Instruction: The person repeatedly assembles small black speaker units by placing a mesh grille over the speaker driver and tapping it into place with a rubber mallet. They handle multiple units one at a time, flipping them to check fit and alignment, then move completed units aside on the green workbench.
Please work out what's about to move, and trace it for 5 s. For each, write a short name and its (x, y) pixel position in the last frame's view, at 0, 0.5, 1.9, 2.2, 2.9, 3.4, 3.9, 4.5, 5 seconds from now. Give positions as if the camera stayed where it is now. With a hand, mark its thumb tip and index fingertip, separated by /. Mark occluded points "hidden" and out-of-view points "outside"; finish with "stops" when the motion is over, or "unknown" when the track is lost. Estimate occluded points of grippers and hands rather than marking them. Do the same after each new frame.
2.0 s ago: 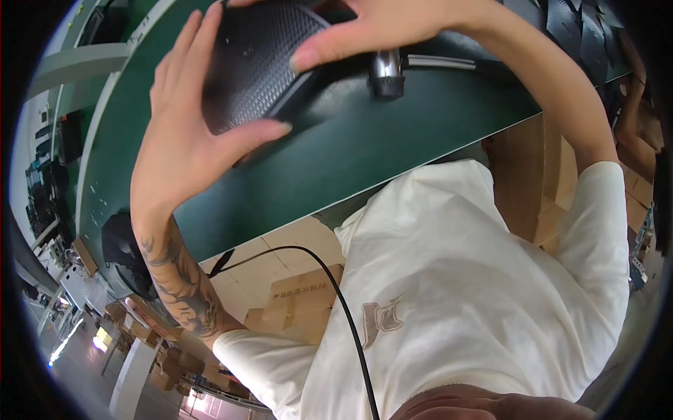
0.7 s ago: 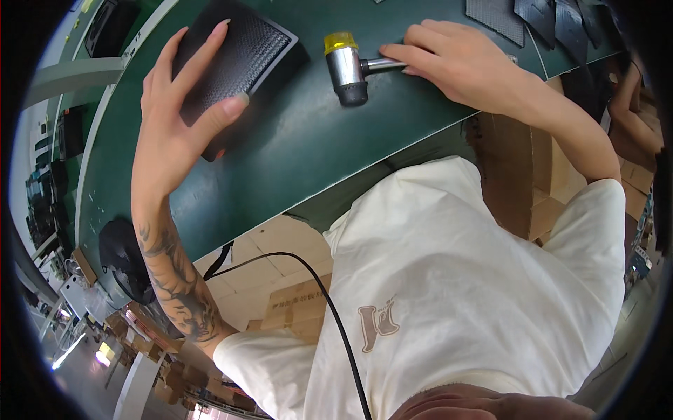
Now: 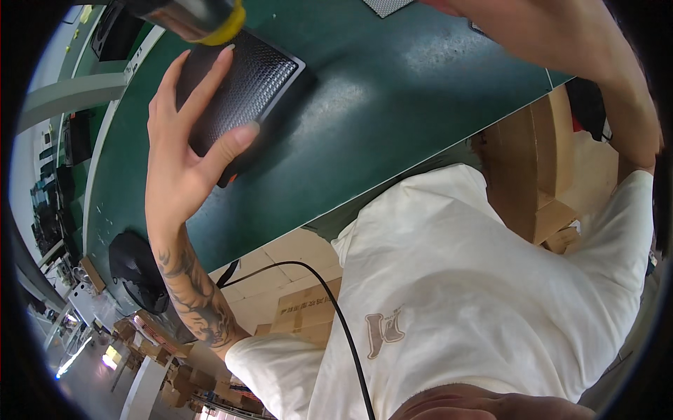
black speaker unit: (244, 103) (248, 109) (205, 167) (226, 111) (236, 92) (238, 91) (232, 96) (228, 98) (237, 78)
yellow and black rubber mallet: (200, 15) (292, 43) (249, 85) (169, 117) (133, 66) outside (326, 62) (362, 89) (417, 68)
left hand: (251, 135)/(225, 63) (247, 132)/(223, 69) (174, 111)/(161, 81) (255, 168)/(250, 149) (249, 172)/(263, 148) (253, 173)/(264, 163) (257, 173)/(267, 164) (244, 178)/(214, 168) (262, 128)/(231, 51)
right hand: (404, 1)/outside (388, 59)/(381, 38) (335, 79)/(289, 56) (260, 59)/(213, 44) (173, 30)/(193, 21) outside (407, 59)/(341, 37) (418, 90)/(360, 67) (440, 87)/(431, 47)

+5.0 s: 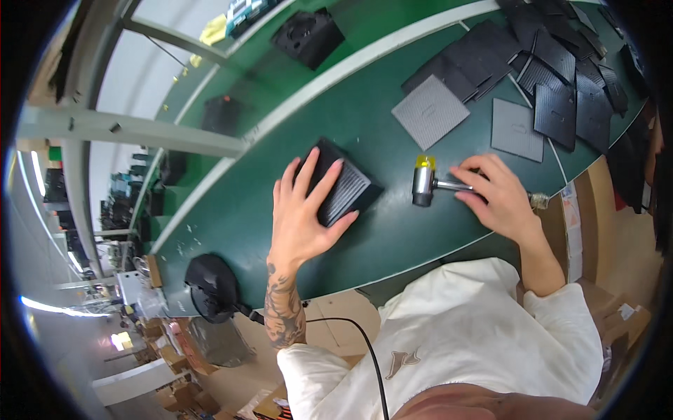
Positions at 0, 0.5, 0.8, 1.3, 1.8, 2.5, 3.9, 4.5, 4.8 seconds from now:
black speaker unit: (339, 187) (366, 229) (355, 66) outside (449, 1) stops
yellow and black rubber mallet: (450, 186) (459, 202) (465, 214) stops
black speaker unit: (308, 38) (308, 38) (308, 38) (308, 38) (319, 56) (353, 197) (350, 212) (350, 212) (346, 204)
black mesh grille: (430, 111) (430, 111) (430, 111) (430, 111) (430, 111) (430, 111) (335, 192) (329, 193) (368, 196)
left hand: (347, 214)/(334, 162) (288, 196)/(333, 165) (294, 184)/(307, 170) (330, 183)/(333, 175) (304, 178)/(293, 156) (300, 178)/(306, 157) (289, 180)/(302, 169) (251, 201)/(271, 178) (309, 217)/(323, 214)
right hand: (467, 197)/(461, 170) (416, 251)/(337, 178) (409, 93)/(327, 0) outside (315, 74)/(303, 35) (451, 149)/(391, 108) (370, 217)/(309, 175) (354, 219)/(297, 185) (386, 221)/(334, 201)

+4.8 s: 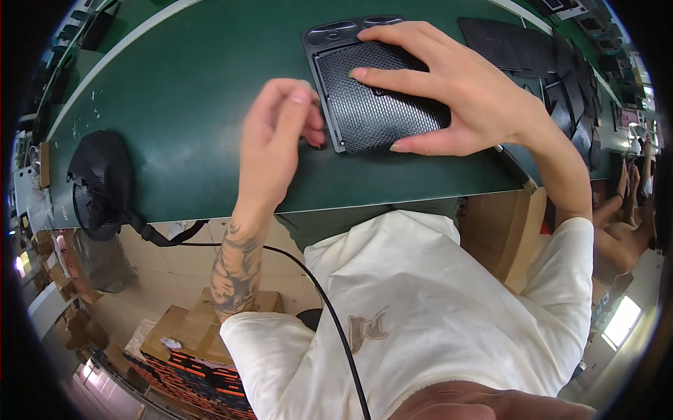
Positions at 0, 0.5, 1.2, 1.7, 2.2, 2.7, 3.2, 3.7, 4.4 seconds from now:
black speaker unit: (373, 86) (375, 83) (377, 84) (375, 85) (364, 83) (374, 67) (370, 65) (384, 67) (386, 68)
black mesh grille: (379, 97) (381, 95) (387, 96) (387, 100) (381, 92) (378, 76) (374, 103) (385, 104) (397, 106)
left hand: (294, 87)/(310, 93) (322, 91)/(324, 108) (335, 53)/(332, 95) (337, 57)/(335, 100) (361, 97)/(341, 138) (353, 97)/(347, 148) (388, 179)/(398, 190) (376, 116)/(280, 17) (363, 111)/(316, 33)
right hand: (408, 133)/(362, 73) (410, 128)/(355, 72) (415, 128)/(359, 71) (406, 145)/(361, 86) (374, 133)/(352, 23) (399, 114)/(410, 21) (430, 108)/(408, 47) (420, 96)/(440, 33) (409, 107)/(420, 29)

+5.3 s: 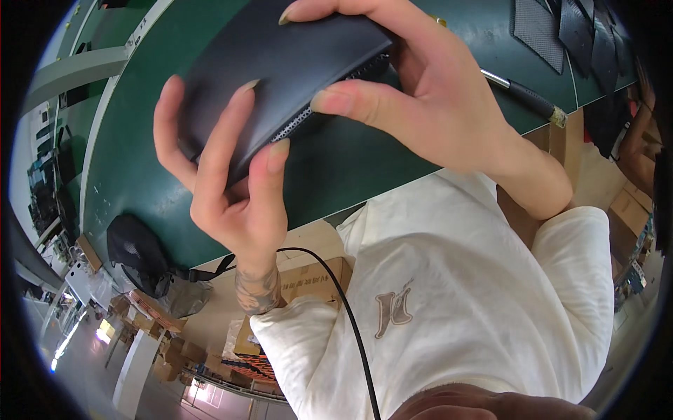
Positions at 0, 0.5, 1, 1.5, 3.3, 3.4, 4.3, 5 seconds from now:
yellow and black rubber mallet: (500, 82) hidden hidden hidden outside outside (346, 62) (256, 110)
black speaker unit: (284, 79) (277, 77) (284, 85) (285, 76) (268, 67) (266, 68) (269, 87) (267, 83)
black mesh grille: (316, 108) (312, 98) (303, 115) (336, 88) (279, 64) (277, 65) (277, 86) (280, 72)
left hand: (281, 137)/(238, 91) (286, 133)/(246, 100) (297, 146)/(253, 97) (302, 125)/(261, 80) (248, 113)/(257, 72) (246, 112)/(256, 72) (207, 105)/(197, 61) (218, 86)/(215, 53)
right hand: (323, 139)/(291, 1) (338, 101)/(298, 21) (345, 97)/(308, 37) (342, 121)/(309, 34) (479, 43)/(450, 2) (473, 36)/outside (441, 89)/(362, 39) (349, 101)/(255, 87)

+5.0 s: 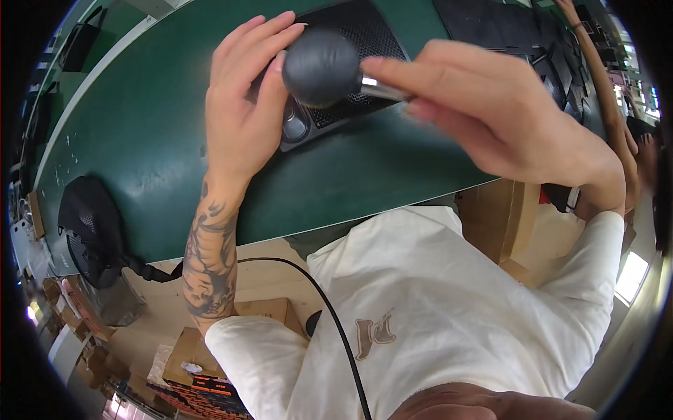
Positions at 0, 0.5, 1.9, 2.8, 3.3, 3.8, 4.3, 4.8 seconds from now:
yellow and black rubber mallet: (363, 82) (406, 30) (445, 111) (441, 97) (439, 97) (468, 109) (459, 160) (459, 110)
black speaker unit: (331, 79) (335, 79) (211, 131) (296, 144) (289, 137) (295, 119) (300, 102) (304, 111)
black mesh grille: (347, 73) (347, 74) hidden (313, 143) (303, 138) (310, 129) (314, 114) (318, 118)
left hand: (287, 61)/(297, 32) (273, 54)/(286, 21) (171, 173)/(157, 72) (308, 206)/(352, 214) (277, 201)/(338, 197) (307, 193)/(337, 169) (310, 182)/(338, 163) (329, 179)/(338, 157)
right hand: (426, 106)/(375, 64) (455, 68)/(418, 23) (454, 193)/(453, 174) (466, 144)/(465, 109) (461, 132)/(460, 102) (493, 142)/(477, 113) (493, 178)/(477, 150) (487, 134)/(480, 112)

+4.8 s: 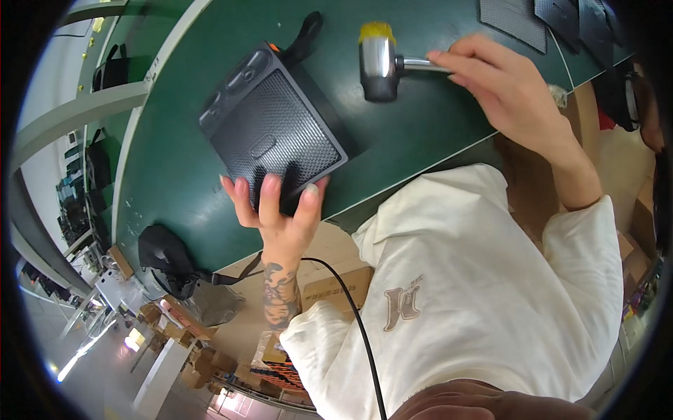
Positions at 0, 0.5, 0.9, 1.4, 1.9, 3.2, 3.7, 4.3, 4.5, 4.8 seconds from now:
yellow and black rubber mallet: (412, 64) (428, 66) stops
black speaker unit: (276, 126) (248, 132) (219, 101) outside outside stops
black speaker unit: hidden hidden hidden hidden outside (241, 127) (249, 122) (229, 136) stops
black mesh grille: outside outside outside outside outside outside outside outside outside (221, 85)
left hand: (317, 178)/(280, 178) (226, 164)/(166, 143) (160, 133)/(165, 97) (207, 109)/(217, 96) (212, 117)/(218, 105) (174, 131)/(180, 91) (178, 127)/(179, 100) (172, 154)/(168, 125) (186, 154)/(182, 116) (188, 94)/(225, 39)
right hand: (466, 77)/(441, 56) (317, 172)/(260, 71) (259, 108)/(167, 82) outside unknown

